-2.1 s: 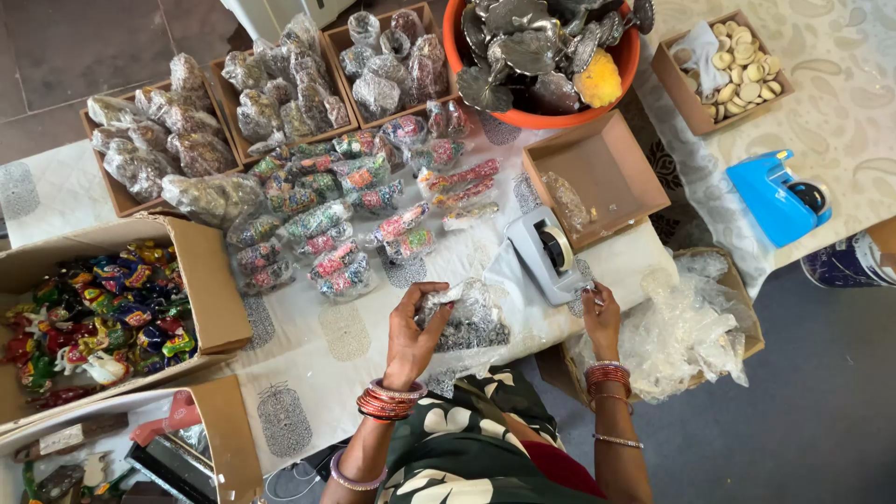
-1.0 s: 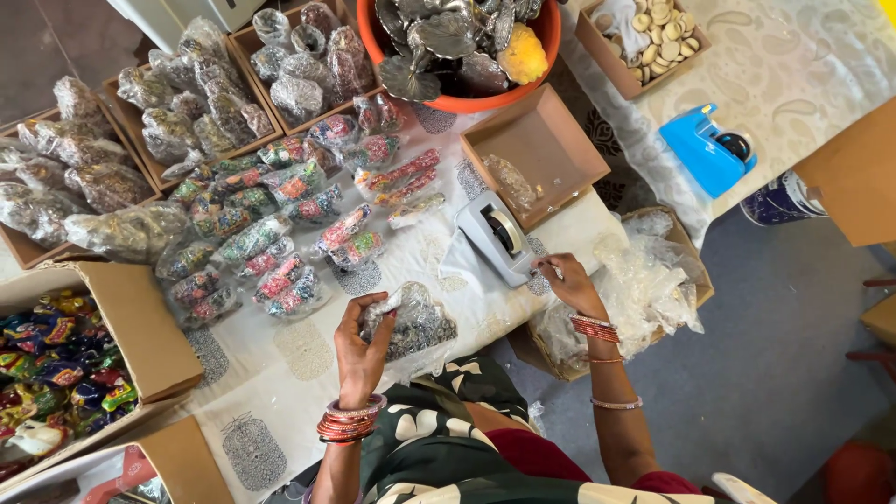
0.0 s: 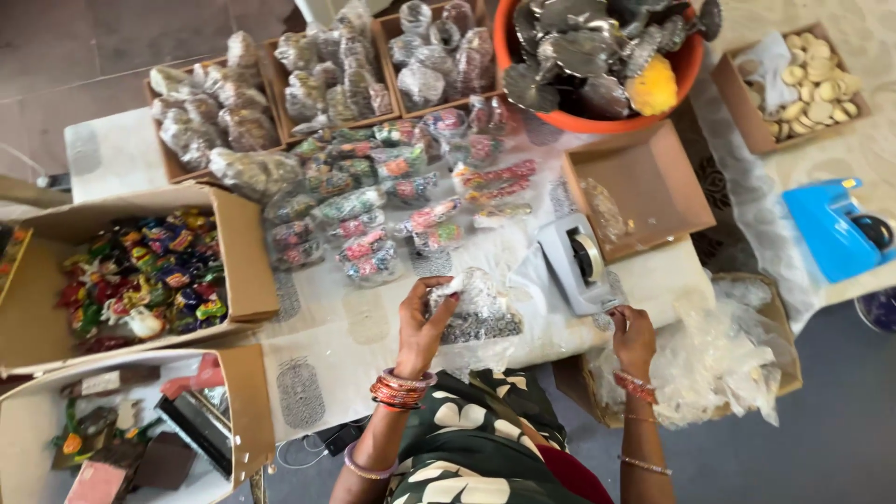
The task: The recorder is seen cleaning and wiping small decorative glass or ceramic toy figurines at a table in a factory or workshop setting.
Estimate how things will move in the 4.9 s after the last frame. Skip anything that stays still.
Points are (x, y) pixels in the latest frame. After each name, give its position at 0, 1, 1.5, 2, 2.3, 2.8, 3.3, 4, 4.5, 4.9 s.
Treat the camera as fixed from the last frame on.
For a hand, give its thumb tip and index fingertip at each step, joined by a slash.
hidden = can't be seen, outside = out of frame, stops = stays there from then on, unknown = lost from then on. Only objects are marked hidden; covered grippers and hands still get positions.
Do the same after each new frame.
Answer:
left hand: (453, 299)/(450, 282) (461, 304)/(457, 284) (460, 302)/(457, 279) (458, 301)/(459, 283) (458, 302)/(461, 286) (461, 303)/(464, 285) (460, 302)/(463, 286) (474, 318)/(467, 290) (474, 310)/(468, 293) (470, 319)/(465, 290)
right hand: (616, 313)/(615, 309) (530, 316)/(516, 301) (484, 309)/(471, 304) (488, 304)/(469, 297) (487, 310)/(468, 299) (484, 315)/(472, 318) (487, 317)/(470, 305) (523, 302)/(475, 274) (498, 323)/(468, 303) (479, 322)/(465, 305)

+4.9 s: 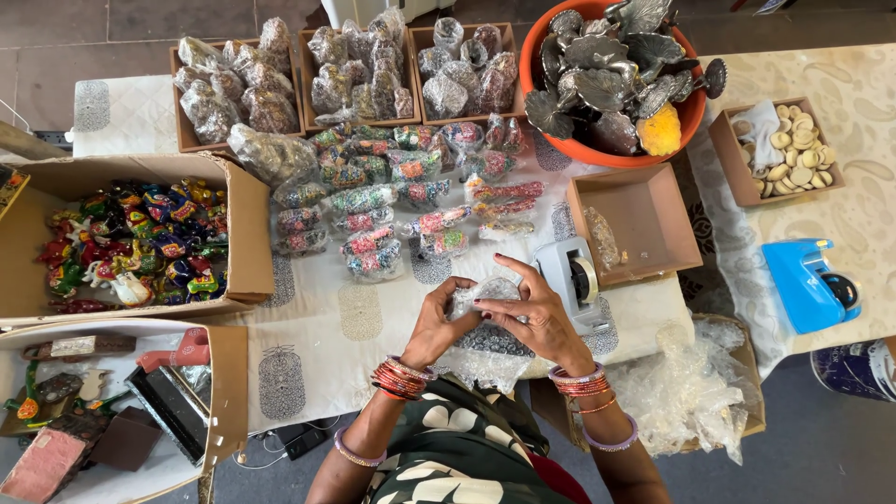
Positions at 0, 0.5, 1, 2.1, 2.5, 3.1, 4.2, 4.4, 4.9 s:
bubble-wrapped metallic figurine: (490, 319) (493, 321) (492, 320) (496, 322) (489, 319) (433, 295) (446, 287) (441, 286) (410, 341)
left hand: (479, 317)/(477, 289) (471, 296)/(479, 292) (475, 305)/(481, 289) (483, 313)/(487, 299) (465, 303)/(471, 292) (404, 286)/(404, 277) (413, 284)/(409, 274) (405, 285)/(404, 276) (387, 308)/(398, 308)
right hand: (490, 320)/(478, 301) (490, 321)/(481, 305) (492, 313)/(480, 302) (491, 309)/(485, 275) (513, 283)/(508, 246) (510, 294)/(518, 265) (591, 401)/(591, 381) (589, 385)/(583, 369) (471, 340)/(438, 324)

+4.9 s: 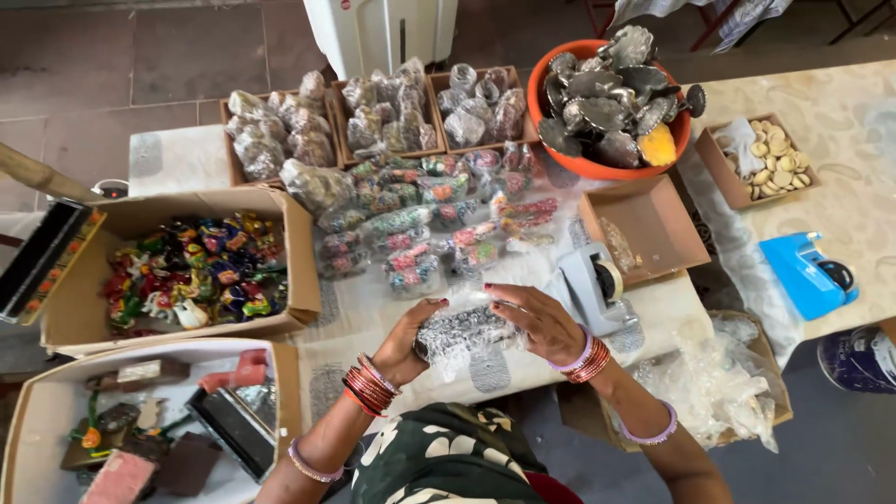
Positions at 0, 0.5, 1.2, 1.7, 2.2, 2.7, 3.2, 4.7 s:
bubble-wrapped metallic figurine: (466, 329) (484, 316) (471, 307) (494, 309) (515, 316) (520, 311) (525, 311) (541, 299)
left hand: (439, 303)/(448, 303) (405, 335)/(419, 302) (446, 305)/(438, 278) (480, 311)/(469, 292) (512, 321)/(493, 282) (522, 313)/(498, 271) (528, 312)/(504, 270) (527, 311)/(506, 261)
right hand: (523, 324)/(500, 303) (486, 348)/(503, 295) (483, 342)/(510, 271) (509, 311)/(512, 277) (530, 315)/(532, 298) (539, 322)/(528, 314) (543, 331)/(536, 317) (554, 327)/(566, 277)

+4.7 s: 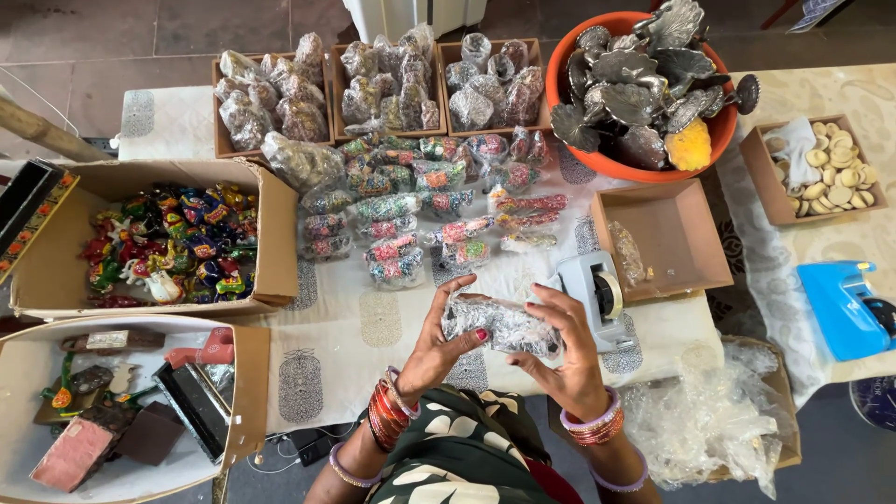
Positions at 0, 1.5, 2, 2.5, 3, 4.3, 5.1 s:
bubble-wrapped metallic figurine: (500, 326) (479, 309) (483, 311) (487, 309) (485, 307) (487, 345) (493, 350)
left hand: (485, 337)/(472, 278) (463, 321)/(441, 269) (474, 328)/(454, 274) (463, 315)/(457, 275) (484, 334)/(456, 285) (494, 373)/(492, 308) (505, 380)/(496, 308)
right hand: (506, 361)/(526, 308) (531, 326)/(516, 321) (517, 335)/(514, 297) (515, 326)/(519, 327) (521, 341)/(516, 329) (504, 342)/(486, 334) (500, 345)/(501, 328)

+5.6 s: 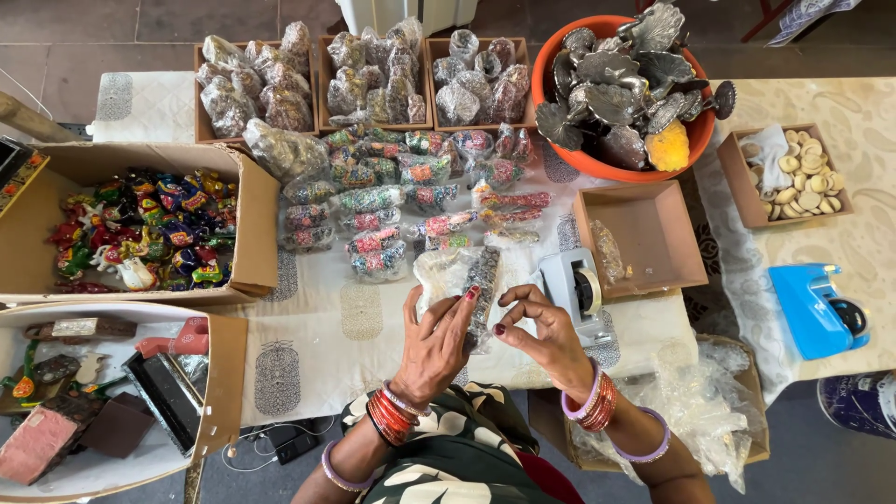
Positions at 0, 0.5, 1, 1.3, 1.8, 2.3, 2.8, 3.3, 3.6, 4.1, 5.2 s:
bubble-wrapped metallic figurine: (459, 284) (471, 287) (475, 301) (477, 303) (482, 308) (482, 313) (489, 316) (490, 325) (489, 326) (464, 304) (455, 306)
left hand: (462, 330)/(469, 292) (471, 333)/(478, 288) (480, 331)/(450, 282) (470, 329)/(450, 289) (477, 342)/(462, 281) (466, 312)/(461, 269) (469, 315)/(467, 281) (454, 303)/(467, 288) (443, 311)/(468, 285) (448, 288)/(454, 279) (427, 306)/(447, 284)
right hand: (500, 337)/(501, 335) (488, 318)/(510, 311) (519, 309)/(521, 306) (536, 330)/(551, 299) (498, 322)/(505, 281) (500, 310)/(501, 291) (505, 315)/(510, 292) (507, 312)/(516, 295) (508, 315)/(518, 297) (479, 294)/(480, 282) (474, 303)/(460, 284)

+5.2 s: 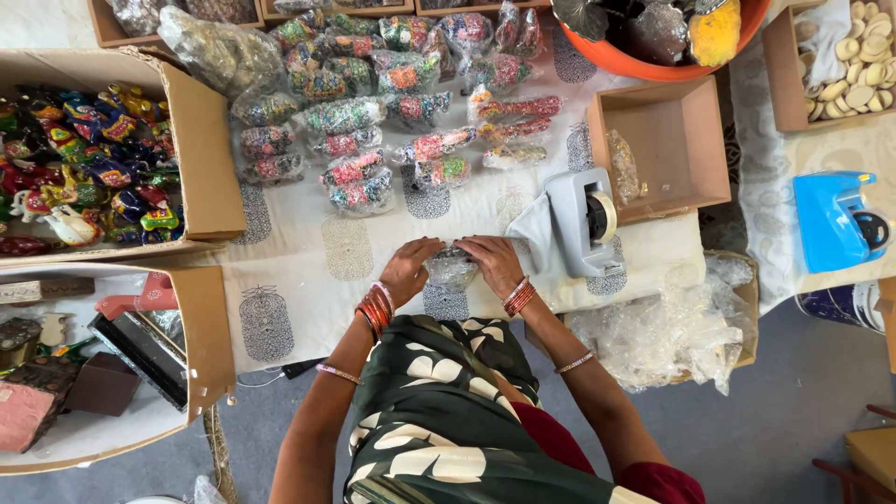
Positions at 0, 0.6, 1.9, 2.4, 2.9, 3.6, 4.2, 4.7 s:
bubble-wrapped metallic figurine: (451, 266) (448, 263) (449, 331) (412, 273) (382, 197) (313, 93) (337, 13) (362, 21)
left hand: (420, 268)/(442, 244) (417, 266)/(426, 254) (433, 307)/(441, 306) (398, 280)/(404, 266) (375, 212)/(377, 206) (303, 98)/(306, 95) (332, 23)/(323, 33) (361, 35)/(342, 58)
right hand: (471, 261)/(456, 241) (466, 250)/(460, 249) (453, 327)/(423, 299) (447, 284)/(443, 242) (473, 266)/(478, 238) (459, 277)/(469, 246) (454, 269)/(465, 243) (456, 268)/(466, 243)

